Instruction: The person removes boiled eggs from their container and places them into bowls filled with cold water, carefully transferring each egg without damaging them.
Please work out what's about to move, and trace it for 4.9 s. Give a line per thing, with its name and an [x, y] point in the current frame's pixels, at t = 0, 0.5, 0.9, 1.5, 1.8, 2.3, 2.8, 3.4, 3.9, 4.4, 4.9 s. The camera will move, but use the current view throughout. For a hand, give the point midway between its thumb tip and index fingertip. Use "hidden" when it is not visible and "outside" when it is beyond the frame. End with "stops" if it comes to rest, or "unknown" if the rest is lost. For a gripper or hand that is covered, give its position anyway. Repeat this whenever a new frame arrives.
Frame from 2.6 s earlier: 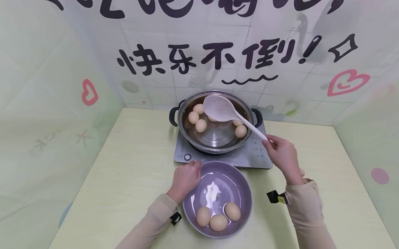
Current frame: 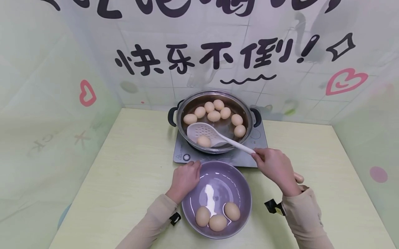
white slotted spoon: [221, 138] [222, 138] [223, 138] [230, 138] [234, 141] [240, 153] [241, 168] [239, 183] [238, 188] stops
brown egg: [204, 141] [205, 141] [205, 141] [210, 139] [214, 141] [217, 155] [217, 171] [216, 188] [217, 197] [216, 204] [218, 205]
right hand: [246, 154] [248, 154] [250, 153] [258, 155] [264, 159] [272, 173] [275, 187] [271, 199] stops

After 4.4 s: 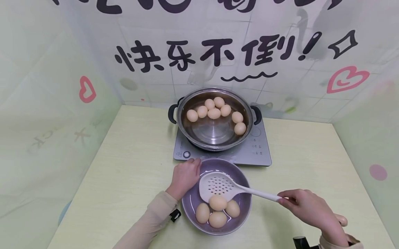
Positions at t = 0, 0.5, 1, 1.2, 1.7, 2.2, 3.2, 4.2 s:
white slotted spoon: [238, 189] [238, 188] [239, 184] [240, 182] [245, 144] [254, 118] [251, 128] [233, 135]
brown egg: [240, 129] [240, 129] [240, 129] [240, 129] [240, 129] [240, 129] [234, 138] [214, 143]
right hand: [271, 200] [271, 199] [272, 195] [274, 193] [283, 162] [284, 133] [278, 139] [263, 147]

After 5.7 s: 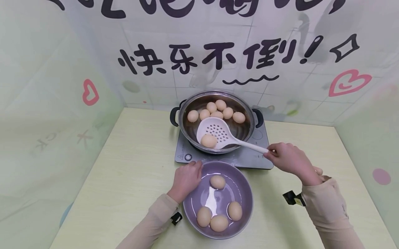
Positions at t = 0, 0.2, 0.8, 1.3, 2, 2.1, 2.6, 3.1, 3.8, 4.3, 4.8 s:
white slotted spoon: [231, 139] [232, 139] [238, 142] [246, 155] [248, 182] [247, 183] [244, 190] [243, 192] [241, 190] [242, 184] [244, 165]
brown egg: [209, 141] [209, 140] [214, 140] [219, 152] [219, 181] [219, 184] [218, 194] [219, 204] [216, 208] [212, 204] [212, 204]
right hand: [260, 155] [261, 156] [272, 164] [282, 181] [283, 205] [283, 207] [278, 209] [278, 208] [277, 206] [277, 201] [281, 186]

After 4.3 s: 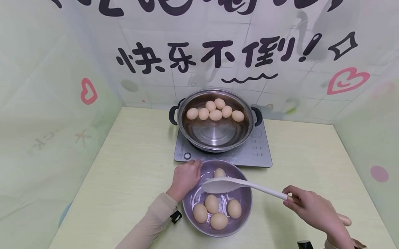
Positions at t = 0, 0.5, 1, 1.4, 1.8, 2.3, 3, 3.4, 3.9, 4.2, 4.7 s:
white slotted spoon: [241, 183] [243, 163] [245, 118] [240, 112] [237, 112] [233, 120] [226, 130] [225, 135] stops
brown egg: [216, 115] [216, 115] [216, 115] [216, 115] [215, 116] [212, 124] [208, 139] [209, 143] [209, 143] [210, 142] [207, 140]
right hand: [276, 199] [280, 184] [276, 146] [263, 133] [259, 132] [256, 138] [254, 147] [253, 150] [254, 152] [255, 155] [255, 157]

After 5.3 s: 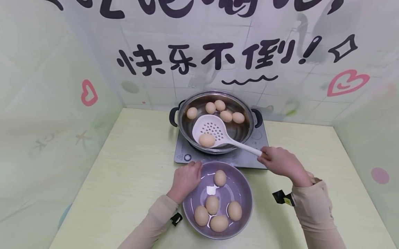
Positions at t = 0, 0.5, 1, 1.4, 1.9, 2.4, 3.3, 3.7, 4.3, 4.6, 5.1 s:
white slotted spoon: [227, 139] [236, 142] [248, 158] [253, 174] [251, 187] [249, 187] [247, 186] [245, 183] [244, 179] [242, 173] [243, 138]
brown egg: [207, 140] [215, 141] [226, 158] [231, 175] [229, 190] [228, 193] [227, 198] [225, 203] [212, 199] stops
right hand: [255, 159] [267, 164] [286, 182] [292, 200] [288, 209] [285, 208] [282, 204] [281, 201] [282, 197] [277, 192] [269, 171]

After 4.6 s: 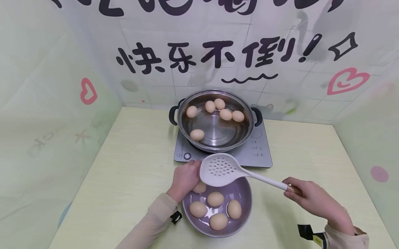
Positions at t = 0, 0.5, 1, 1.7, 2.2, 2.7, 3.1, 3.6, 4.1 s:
white slotted spoon: [241, 172] [242, 137] [231, 127] [224, 131] [222, 134] [224, 137] stops
brown egg: [197, 134] [197, 134] [197, 134] [197, 134] [199, 138] [201, 140] [203, 140] [205, 138] [205, 138]
right hand: [277, 191] [269, 169] [256, 157] [247, 153] [246, 155] [250, 158] [252, 159] stops

